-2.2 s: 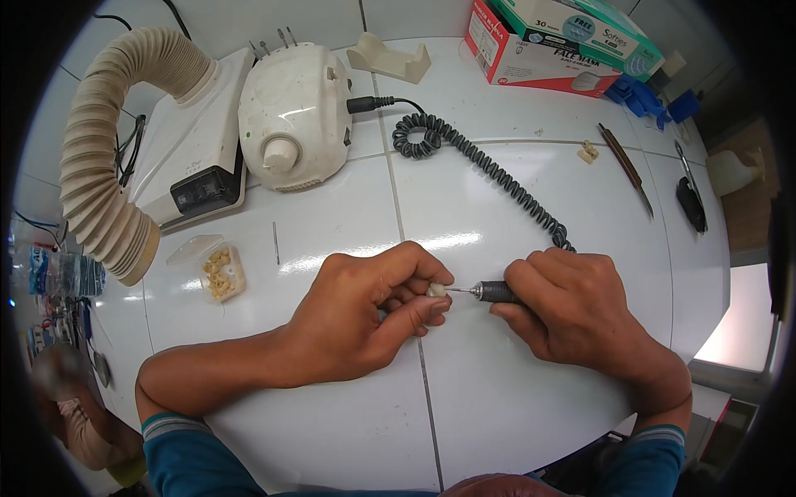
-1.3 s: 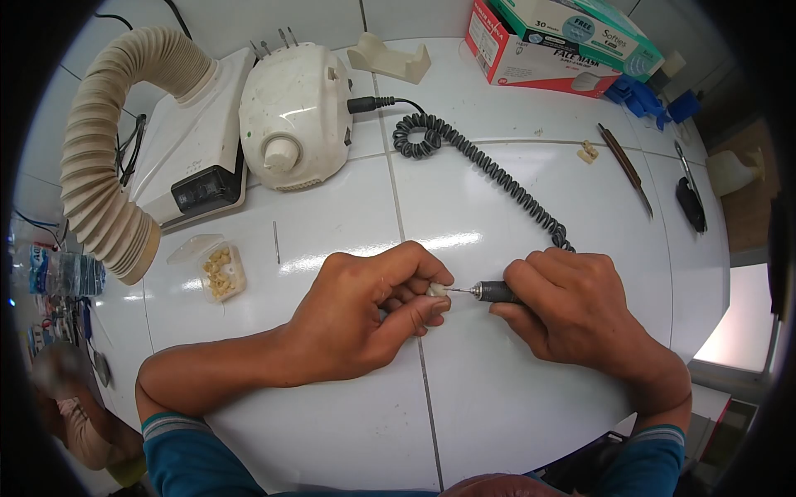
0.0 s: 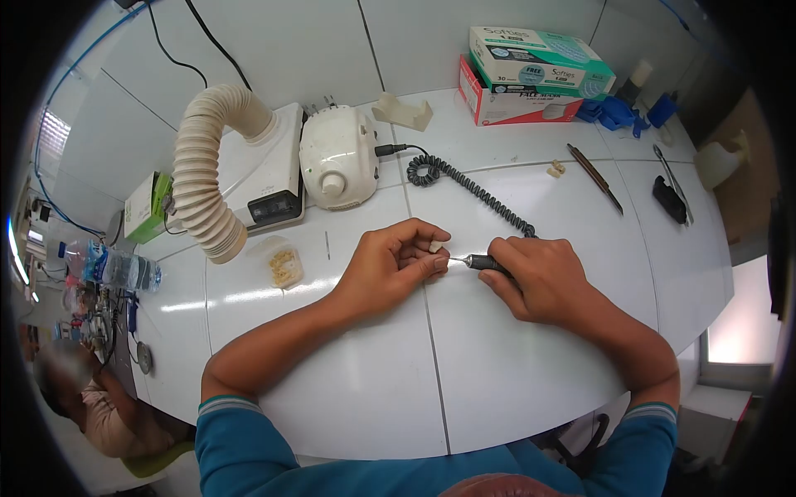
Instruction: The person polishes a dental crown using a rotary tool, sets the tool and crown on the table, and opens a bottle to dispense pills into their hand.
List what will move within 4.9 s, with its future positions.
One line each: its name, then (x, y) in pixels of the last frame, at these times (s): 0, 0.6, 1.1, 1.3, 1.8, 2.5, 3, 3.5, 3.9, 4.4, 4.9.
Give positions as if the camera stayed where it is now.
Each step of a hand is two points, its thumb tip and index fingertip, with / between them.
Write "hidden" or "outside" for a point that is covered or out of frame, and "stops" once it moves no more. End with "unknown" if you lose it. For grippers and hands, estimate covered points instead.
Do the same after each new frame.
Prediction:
small ivory dental crown: (435, 246) (436, 235) (426, 231) (420, 230) (426, 243) (431, 253) (431, 254) (434, 258) stops
black rotary tool handpiece with coiled cord: (490, 263) (524, 195) (485, 223) (485, 227) (481, 246) (484, 258) stops
left hand: (437, 259)/(444, 240) (439, 247)/(440, 231) (427, 241)/(430, 227) (421, 236)/(425, 225) (428, 256)/(430, 235) (431, 265)/(424, 245) (432, 267)/(426, 247) (434, 270)/(428, 252) stops
right hand: (485, 276)/(503, 265) (509, 209)/(520, 190) (474, 242)/(492, 217) (484, 241)/(498, 227) (475, 262)/(482, 242) (466, 269)/(497, 260) stops

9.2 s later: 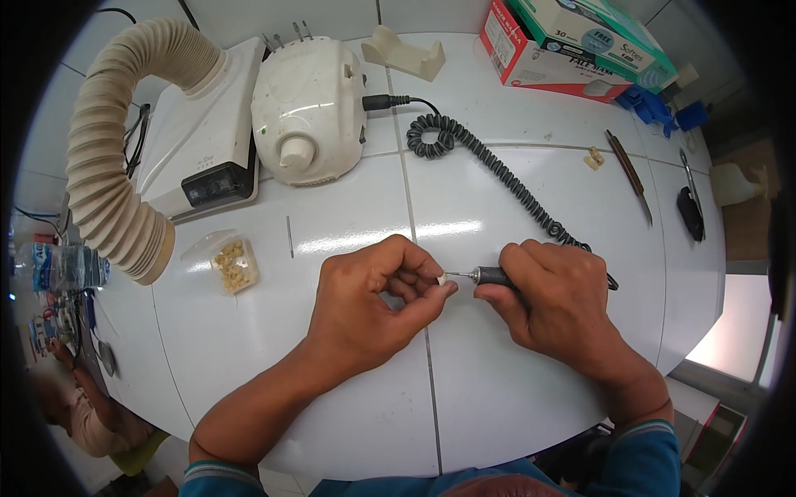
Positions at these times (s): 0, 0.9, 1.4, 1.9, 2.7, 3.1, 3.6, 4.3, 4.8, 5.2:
small ivory dental crown: (442, 280) (441, 280) (441, 280) (441, 280) (441, 281) (441, 279) (441, 275) (442, 275) (426, 241) hidden
black rotary tool handpiece with coiled cord: (499, 276) (497, 277) (498, 276) (497, 277) (497, 279) (497, 280) (499, 275) (501, 274) (512, 261) (511, 268)

